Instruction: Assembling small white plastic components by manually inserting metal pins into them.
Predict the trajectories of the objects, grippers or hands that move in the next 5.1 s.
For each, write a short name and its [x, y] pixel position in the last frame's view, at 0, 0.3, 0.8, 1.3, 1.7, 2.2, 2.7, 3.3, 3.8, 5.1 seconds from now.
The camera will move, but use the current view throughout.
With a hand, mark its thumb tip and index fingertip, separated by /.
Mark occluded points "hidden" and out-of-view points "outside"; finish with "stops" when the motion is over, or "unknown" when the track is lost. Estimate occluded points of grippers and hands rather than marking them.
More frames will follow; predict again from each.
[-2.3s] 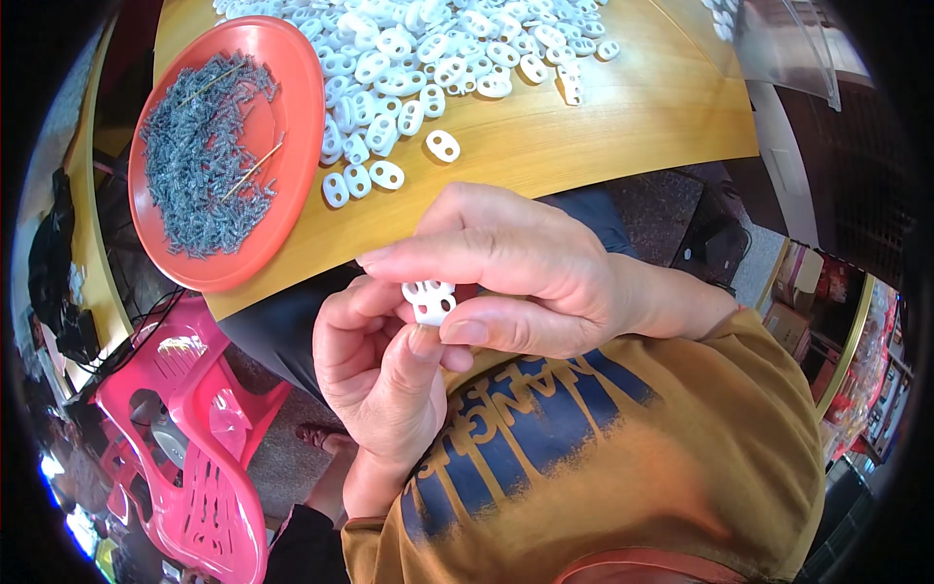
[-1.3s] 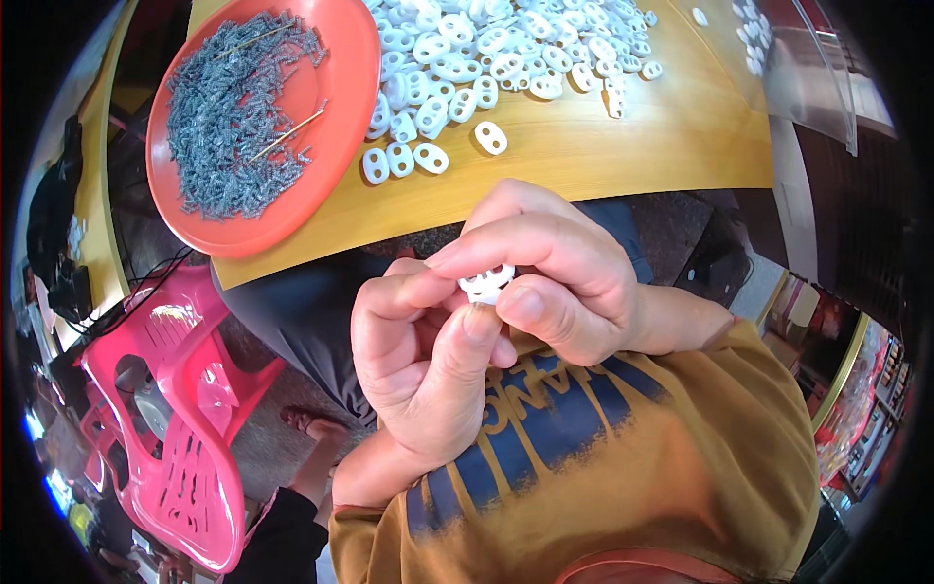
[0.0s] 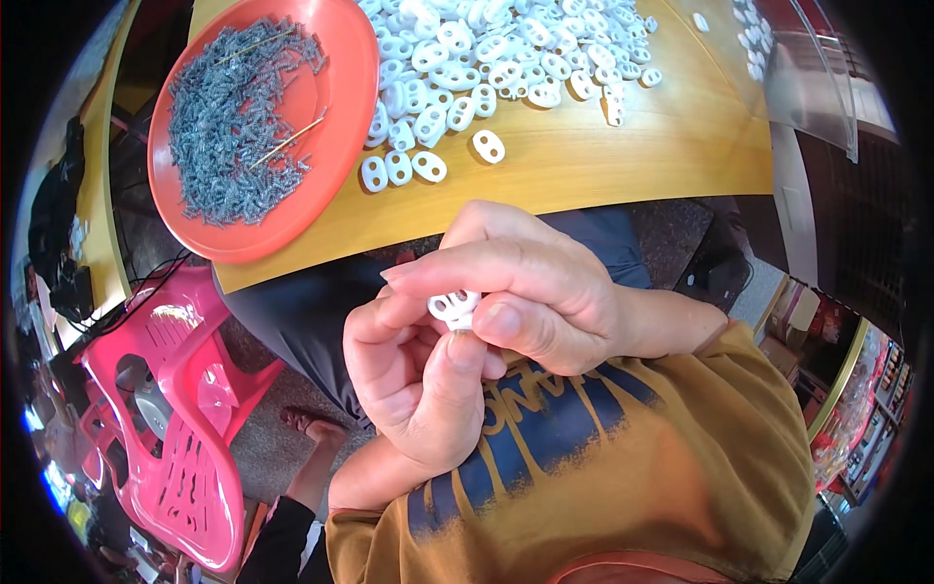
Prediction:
white plastic cord lock: [454, 307] [452, 301] [440, 300] [448, 304] [456, 307] [460, 311] [438, 308] [452, 288] [478, 268] hidden
left hand: [462, 348]/[423, 287] [447, 335]/[408, 277] [440, 323]/[371, 269] [431, 360]/[389, 284] [446, 360]/[428, 291] [446, 347]/[428, 299] [429, 328]/[421, 290] [432, 341]/[414, 273] [464, 324]/[446, 260] unknown
right hand: [478, 321]/[409, 278] [496, 303]/[410, 273] [484, 301]/[419, 273] [470, 346]/[412, 273] [478, 333]/[416, 282] [479, 330]/[426, 294] [466, 315]/[415, 289] [463, 314]/[414, 251] [501, 304]/[463, 224] [633, 130]/[651, 100]

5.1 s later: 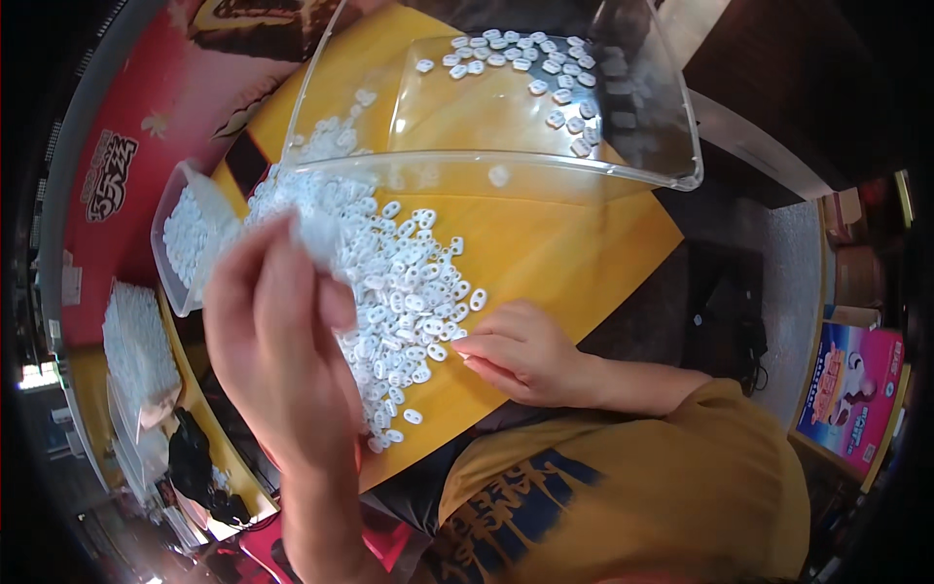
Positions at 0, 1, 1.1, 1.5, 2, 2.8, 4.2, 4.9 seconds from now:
white plastic two-hole insert: [457, 348] [457, 348] [457, 348] [461, 355] hidden hidden [419, 482] [402, 491]
left hand: [283, 248]/[291, 222] [462, 388]/[452, 372] [462, 367]/[453, 352] [463, 368]/[455, 353] [465, 391]/[459, 370] [446, 480]/[432, 472] [427, 484]/[418, 474] [409, 492]/[401, 481]
right hand: [475, 361]/[464, 346] [504, 339]/[492, 328] [499, 341]/[489, 332] [494, 339]/[480, 330] [494, 341]/[479, 334] [424, 419]/[407, 421] [325, 397]/[322, 390] [312, 404]/[310, 399]

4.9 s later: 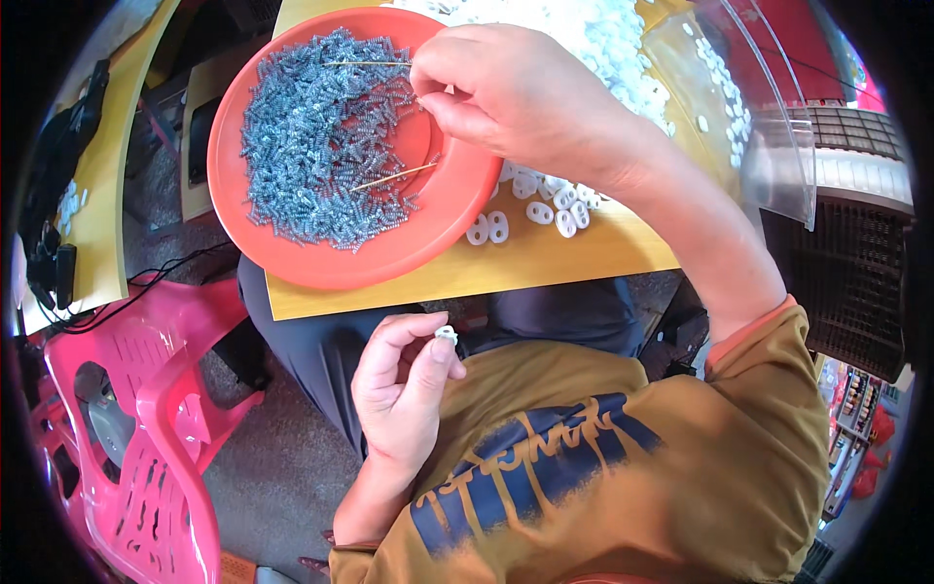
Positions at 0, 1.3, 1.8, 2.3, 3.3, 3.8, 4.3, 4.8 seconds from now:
white plastic two-hole insert: [445, 336] [401, 228] [367, 208] [462, 219] [550, 204] [554, 204] stops
small metal spring: hidden [417, 209] [386, 181] [498, 185] [556, 209] hidden hidden hidden
left hand: [444, 345]/[441, 320] [392, 244]/[385, 226] [363, 228]/[355, 208] [439, 238]/[434, 186] [515, 230]/[485, 189] [539, 252]/[532, 229] [530, 261]/[525, 237] [536, 236]/[528, 197]
right hand: [445, 101]/[444, 93] [449, 209]/[449, 180] [432, 172]/[419, 174] [524, 165]/[510, 195] [577, 213]/[569, 216] [567, 226]/[569, 228] [561, 235]/[568, 239] [600, 222]/[582, 222]

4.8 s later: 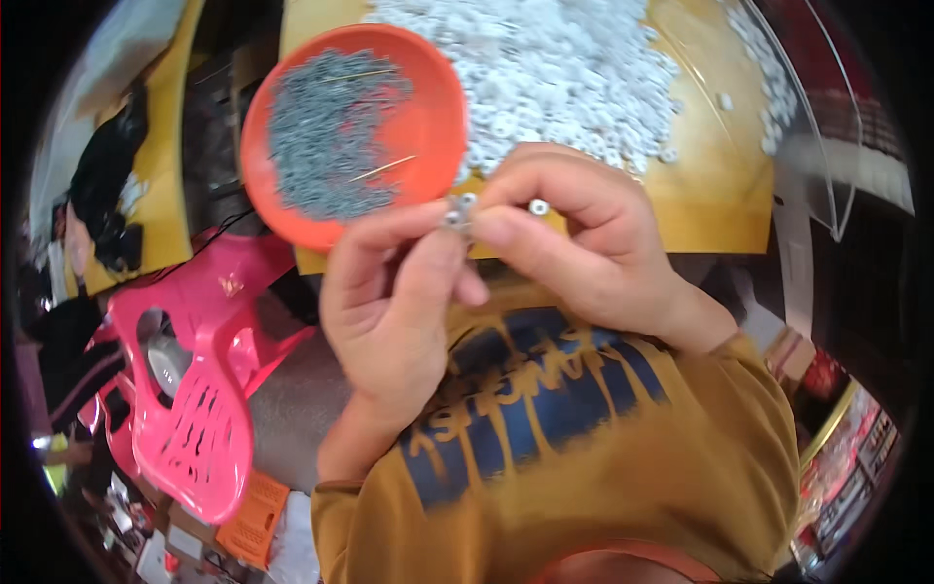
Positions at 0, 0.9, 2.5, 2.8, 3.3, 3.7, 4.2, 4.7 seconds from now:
white plastic two-hole insert: [455, 220] [495, 256] [468, 251] [479, 254] [475, 261] [485, 249] [544, 221] [516, 223]
small metal spring: hidden [508, 255] hidden [486, 254] [483, 259] [493, 249] [557, 223] [530, 223]
white oval plastic housing: [622, 167] [622, 167] [622, 167] [622, 167] [595, 166] [640, 144] [627, 182] [592, 196]
left hand: [446, 241]/[442, 212] [482, 274]/[482, 236] [458, 253]/[452, 232] [469, 255]/[463, 235] [462, 260]/[456, 240] [472, 249]/[468, 230] [528, 222]/[518, 190] [502, 229]/[493, 196]
right hand: [498, 232]/[490, 229] [529, 258]/[528, 252] [655, 218]/[663, 216] [615, 200]/[625, 199] [600, 185]/[605, 176] [647, 150]/[630, 143] [632, 175]/[596, 160] [604, 202]/[560, 177]

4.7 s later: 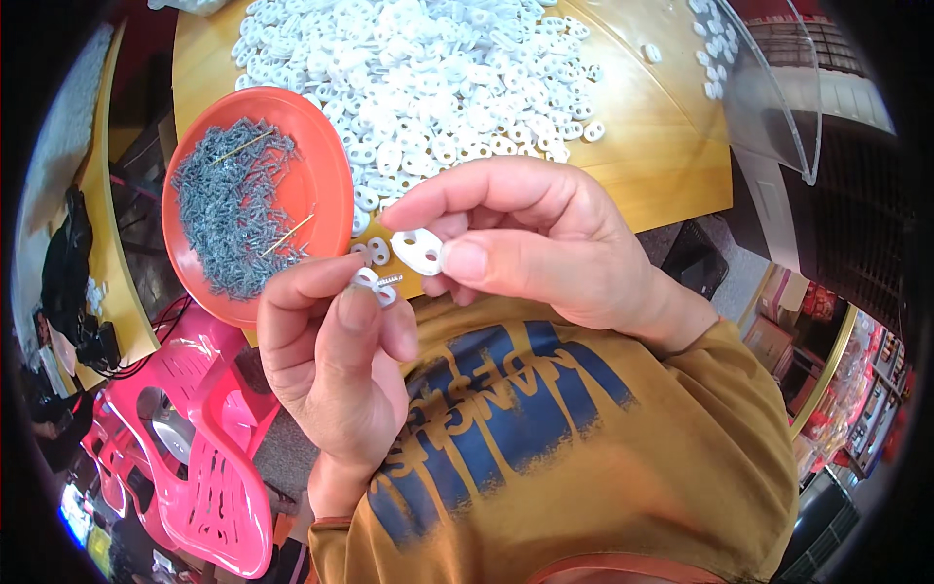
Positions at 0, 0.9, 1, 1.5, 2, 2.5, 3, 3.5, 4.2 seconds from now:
white plastic two-hole insert: [374, 286] [381, 271] [379, 272] [392, 278] [399, 291] [400, 304] [400, 302] [402, 305] [413, 294]
small metal spring: [390, 280] [392, 266] [390, 266] [408, 273] [413, 284] [414, 298] [416, 293] [416, 297] hidden
white oval plastic housing: [419, 251] [413, 232] [413, 234] [437, 259] [438, 272] [439, 282] [434, 284] [427, 290] [429, 279]
left hand: [357, 299]/[344, 263] [354, 274]/[357, 244] [355, 276]/[356, 246] [376, 284]/[358, 256] [381, 297]/[363, 278] [382, 314]/[366, 289] [384, 310]/[363, 288] [389, 315]/[365, 287] [397, 310]/[384, 272]
right hand: [458, 239]/[400, 224] [434, 213]/[408, 213] [436, 213]/[409, 216] [447, 243]/[429, 245] [452, 264]/[435, 248] [456, 276]/[423, 257] [457, 280]/[426, 251] [454, 281]/[424, 256] [455, 280]/[420, 245]

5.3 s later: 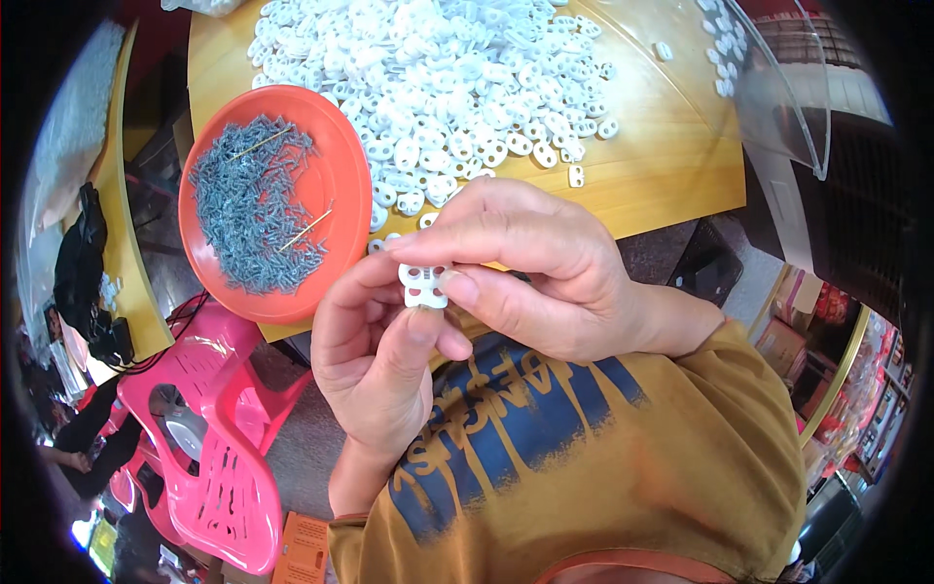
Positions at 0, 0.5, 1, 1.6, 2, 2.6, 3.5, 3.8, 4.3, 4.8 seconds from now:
white plastic two-hole insert: [425, 295] [429, 300] [441, 310] [448, 316] [457, 315] [481, 305] hidden hidden hidden hidden
white oval plastic housing: [422, 274] [429, 280] [442, 294] [448, 303] [459, 305] [479, 294] [521, 164] hidden hidden hidden
left hand: [422, 320]/[393, 244] [420, 321]/[391, 242] [429, 336]/[407, 274] [432, 340]/[402, 283] [449, 338]/[422, 291] [468, 338]/[438, 277] [521, 166]/[486, 130] unknown
right hand: [462, 281]/[412, 260] [465, 306]/[418, 273] [472, 327]/[422, 285] [475, 339]/[423, 287] [491, 331]/[448, 295] [509, 329]/[460, 276] [572, 204]/[576, 163] [607, 195]/[612, 175] [620, 156]/[622, 140] [610, 142]/[613, 123]

